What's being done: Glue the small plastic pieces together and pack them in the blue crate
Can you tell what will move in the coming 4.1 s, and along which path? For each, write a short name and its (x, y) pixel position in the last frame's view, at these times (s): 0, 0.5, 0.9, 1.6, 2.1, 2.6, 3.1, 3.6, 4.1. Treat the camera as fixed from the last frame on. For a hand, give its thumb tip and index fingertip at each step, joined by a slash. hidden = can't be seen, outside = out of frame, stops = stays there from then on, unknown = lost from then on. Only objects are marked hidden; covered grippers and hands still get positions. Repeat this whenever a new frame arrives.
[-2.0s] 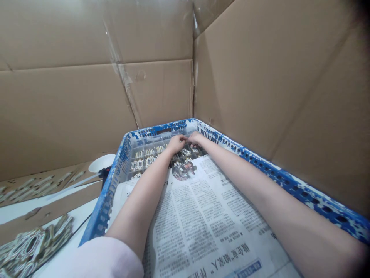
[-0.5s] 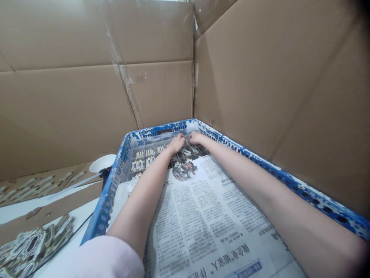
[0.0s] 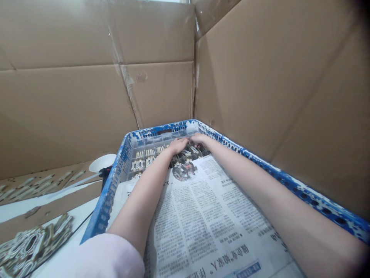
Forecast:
left hand: (186, 139)/(189, 139) (190, 144)/(191, 142) (189, 143)/(190, 142) (181, 135)/(185, 136) (181, 137)/(185, 138) (181, 138)/(186, 140) (183, 138)/(187, 141) (189, 140)/(190, 143) (178, 135)/(180, 137)
right hand: (189, 141)/(189, 145) (190, 133)/(192, 136) (191, 138)/(191, 138) (189, 132)/(187, 134) (190, 138)/(189, 139) (191, 139)/(191, 139) (190, 140)/(191, 141) (191, 122)/(187, 126) (180, 134)/(180, 133)

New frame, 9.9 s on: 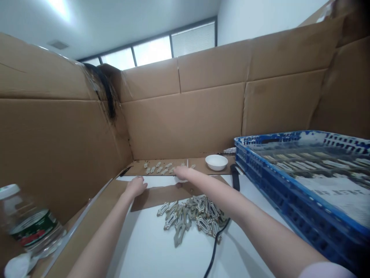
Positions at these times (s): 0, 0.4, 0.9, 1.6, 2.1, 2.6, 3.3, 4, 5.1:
stack of gold-and-white plastic pieces: hidden hidden hidden (176, 176) (179, 179) (178, 179) (173, 173) (167, 179) (172, 183)
left hand: (145, 185)/(144, 183) (155, 176)/(155, 170) (154, 176)/(156, 175) (161, 171)/(162, 170) (158, 173)/(160, 172) (159, 171)/(156, 172) (165, 179)/(162, 172) (168, 179)/(166, 171) (171, 182)/(169, 172)
right hand: (174, 181)/(173, 177) (177, 178)/(177, 175) (173, 169)/(171, 170) (176, 176)/(174, 173) (181, 180)/(176, 178) (181, 181)/(178, 176) (175, 176)/(176, 177) (163, 179)/(169, 180) (166, 177)/(164, 187)

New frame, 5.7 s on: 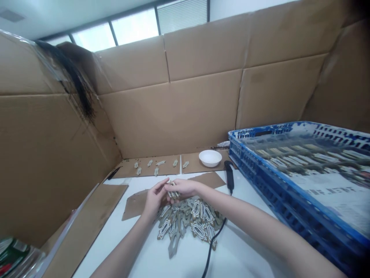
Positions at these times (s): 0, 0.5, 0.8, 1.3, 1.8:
stack of gold-and-white plastic pieces: (173, 190) (194, 189) (202, 184) (207, 177) (211, 174)
left hand: (168, 186)/(169, 178) (153, 173)/(156, 170) (141, 168)/(141, 168) (140, 163)/(139, 162) (154, 162)/(153, 160)
right hand: (165, 187)/(168, 198) (184, 186)/(187, 190) (192, 182)/(193, 182) (197, 175)/(197, 176) (202, 170)/(201, 171)

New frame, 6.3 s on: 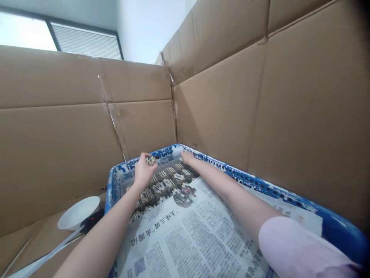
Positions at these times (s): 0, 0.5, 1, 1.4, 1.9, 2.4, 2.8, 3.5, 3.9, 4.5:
small bundle of gold-and-white plastic pieces: (151, 161) (155, 163) (155, 163) (156, 163) (158, 165) stops
left hand: (156, 164)/(151, 158) (159, 167)/(156, 160) (159, 168)/(157, 161) (159, 169)/(157, 161) (162, 170)/(160, 162) stops

